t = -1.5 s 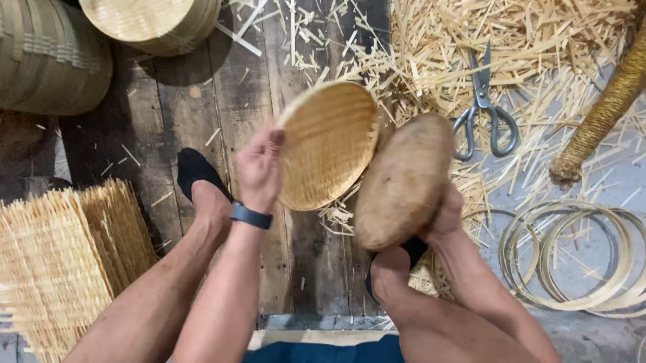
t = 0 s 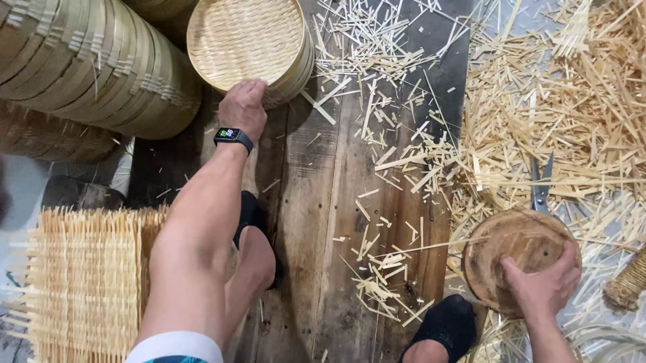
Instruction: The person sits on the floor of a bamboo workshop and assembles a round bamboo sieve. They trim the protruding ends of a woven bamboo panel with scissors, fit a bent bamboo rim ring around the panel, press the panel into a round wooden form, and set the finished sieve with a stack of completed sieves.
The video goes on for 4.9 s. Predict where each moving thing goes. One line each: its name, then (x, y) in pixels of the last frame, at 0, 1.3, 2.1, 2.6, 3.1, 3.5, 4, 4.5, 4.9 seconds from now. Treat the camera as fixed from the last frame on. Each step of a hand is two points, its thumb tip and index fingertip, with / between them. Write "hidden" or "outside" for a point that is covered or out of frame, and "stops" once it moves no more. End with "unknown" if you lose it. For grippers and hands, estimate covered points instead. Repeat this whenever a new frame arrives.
round woven bamboo sieve: (245, 38) (250, 79) stops
round wooden form: (521, 262) (358, 241) (358, 241) hidden hidden hidden hidden hidden hidden
woven bamboo panel: (83, 287) (83, 287) (24, 265) (369, 239) (372, 227) (372, 231) (375, 227) stops
thin bamboo sliver: hidden (399, 259) (430, 307) (454, 359) (453, 351) (455, 353) (468, 351) stops
left hand: (254, 95)/(264, 82) (155, 233)/(127, 199) (121, 300)/(96, 279) (343, 327)/(366, 302) (314, 235)/(312, 226) (354, 276)/(373, 231) (367, 306)/(394, 257) (366, 303)/(393, 258) (371, 310)/(394, 259)
right hand: (506, 260)/(572, 243) (439, 265)/(432, 260) (448, 262)/(441, 259) (439, 258)/(430, 253) (426, 255)/(431, 247) (425, 252)/(432, 245) (578, 347)/(581, 348) outside outside

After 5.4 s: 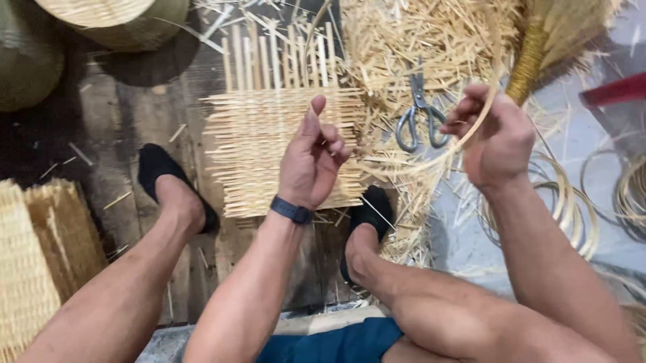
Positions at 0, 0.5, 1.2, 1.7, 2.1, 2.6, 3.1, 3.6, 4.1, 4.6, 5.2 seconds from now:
woven bamboo panel: (278, 141) (278, 141) (278, 141) (278, 141) (278, 141) (278, 141) (278, 141) (278, 141) (278, 141) (277, 117) (291, 124)
bamboo rim ring: (409, 81) (252, 108) (266, 200) (258, 141) (270, 129) (286, 153) (290, 154) (289, 151) (281, 134) (288, 134) (294, 141)
left hand: (306, 116)/(324, 102) (269, 94)/(283, 107) (231, 68)/(277, 131) (199, 83)/(203, 110) (216, 129)/(217, 122) (240, 161)/(233, 158) (244, 163)/(236, 158) (242, 155)/(239, 158) (262, 109)/(253, 92) (275, 98)/(274, 97) (282, 99)/(280, 92)
right hand: (508, 93)/(486, 110) (323, 129)/(334, 112) (276, 117)/(286, 96) (376, 72)/(363, 98) (344, 119)/(345, 111) (346, 139)/(350, 130) (349, 137)/(351, 133) (347, 137)/(352, 134) (275, 196)/(275, 143) (285, 189)/(273, 164) (277, 205)/(274, 169)

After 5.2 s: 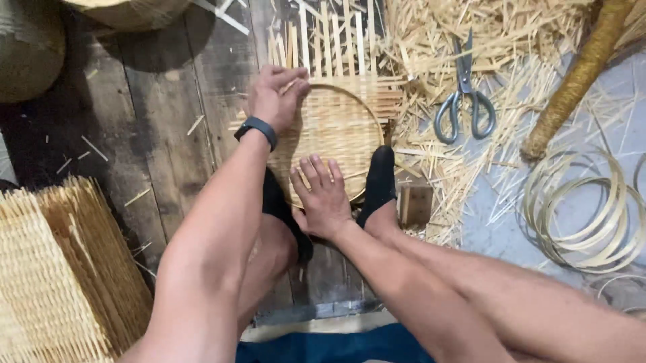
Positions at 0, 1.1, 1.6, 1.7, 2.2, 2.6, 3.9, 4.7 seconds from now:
round wooden form: hidden hidden hidden hidden hidden hidden (322, 121) (330, 140)
woven bamboo panel: (331, 136) (325, 150) (315, 144) (310, 143) (309, 143) (316, 136) (384, 75) (391, 169)
bamboo rim ring: (325, 144) (324, 150) (315, 143) (311, 142) (312, 143) (314, 144) (322, 125) (330, 142)
grey metal scissors: (464, 91) (464, 91) (464, 91) (464, 91) (464, 91) (464, 91) (451, 96) (392, 125)
left hand: (305, 78)/(302, 68) (305, 71)/(298, 84) (255, 91)/(254, 106) (255, 89)/(256, 103) (265, 86)/(256, 101) (262, 86)/(254, 101) (337, 145)/(323, 86) (356, 159)/(332, 114)
right hand: (295, 208)/(294, 168) (355, 82)/(352, 109) (274, 73)/(292, 73) (269, 77)/(290, 79) (343, 132)/(349, 121) (289, 192)/(289, 161) (442, 133)/(444, 131) (403, 137)/(420, 126)

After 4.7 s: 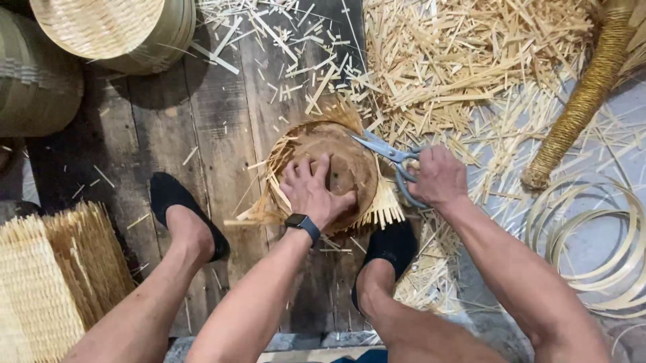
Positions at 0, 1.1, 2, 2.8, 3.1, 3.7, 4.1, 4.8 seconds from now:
woven bamboo panel: (382, 205) (340, 243) (293, 136) (299, 137) (262, 153) (293, 113) (317, 109) (363, 134)
grey metal scissors: (396, 158) (379, 145) (386, 144) (385, 137) (376, 138) (388, 144) (392, 142) (385, 143)
left hand: (351, 194)/(327, 152) (325, 222)/(344, 173) (339, 209)/(333, 147) (325, 202)/(326, 150) (322, 205)/(341, 157) (343, 205)/(341, 164) (353, 196)/(333, 148) (340, 206)/(338, 145)
right hand: (405, 170)/(423, 159) (395, 156)/(411, 147) (410, 149)/(422, 148) (415, 142)/(416, 140) (405, 147)/(407, 140) (409, 153)/(417, 151) (419, 157)/(422, 142) (407, 152)/(419, 145)

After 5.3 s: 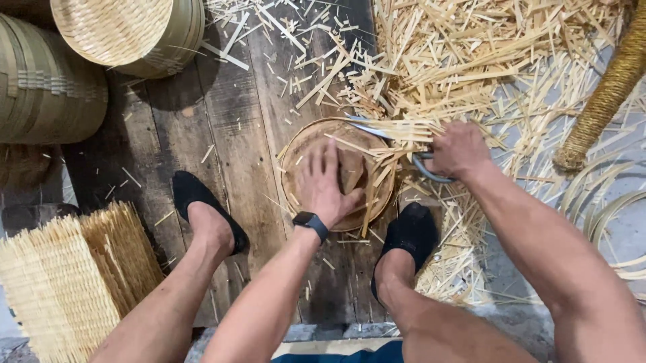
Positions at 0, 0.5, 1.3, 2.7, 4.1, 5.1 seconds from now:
round wooden form: (338, 174) (341, 182) (341, 183) (339, 185) (348, 165) (366, 161)
bamboo rim ring: (338, 174) (341, 182) (341, 183) (339, 185) (348, 165) (357, 157)
grey metal scissors: (406, 141) (403, 141) (460, 177) (466, 128) stops
left hand: (355, 199)/(342, 142) (349, 207)/(356, 153) (348, 213)/(363, 160) (294, 149)/(289, 151) (318, 204)/(330, 201) (340, 140)/(346, 130)
right hand: (426, 156)/(451, 154) (423, 150)/(442, 154) (455, 182)/(471, 186) (453, 140)/(440, 146) (392, 192)/(390, 195) (348, 199)/(372, 149)

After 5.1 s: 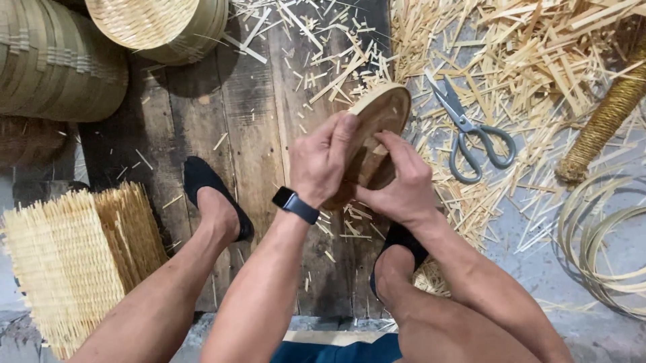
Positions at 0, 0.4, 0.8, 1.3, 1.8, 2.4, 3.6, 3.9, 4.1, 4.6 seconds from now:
round wooden form: (371, 146) (369, 148) (357, 156) (358, 158) (411, 169) (390, 170) (345, 159) stops
woven bamboo panel: hidden hidden hidden hidden (274, 152) (318, 153) outside outside outside outside
bamboo rim ring: (363, 141) (363, 145) (352, 154) (353, 155) (275, 152) (318, 153) outside outside outside outside
left hand: (350, 121)/(355, 115) (343, 112)/(345, 110) (335, 114)/(337, 114) (311, 145)/(323, 133) (196, 119)/(212, 158) (254, 116)/(265, 128) (196, 68)/(212, 58) (166, 40)/(178, 29) (174, 43)/(184, 36) (151, 114)/(132, 78)
right hand: (352, 182)/(378, 135) (345, 186)/(373, 142) (340, 197)/(359, 152) (343, 193)/(369, 148) (441, 182)/(433, 141) (403, 181)/(394, 179) (400, 201)/(402, 198) (399, 200)/(402, 198) (401, 201)/(407, 203) (402, 196)/(404, 192)

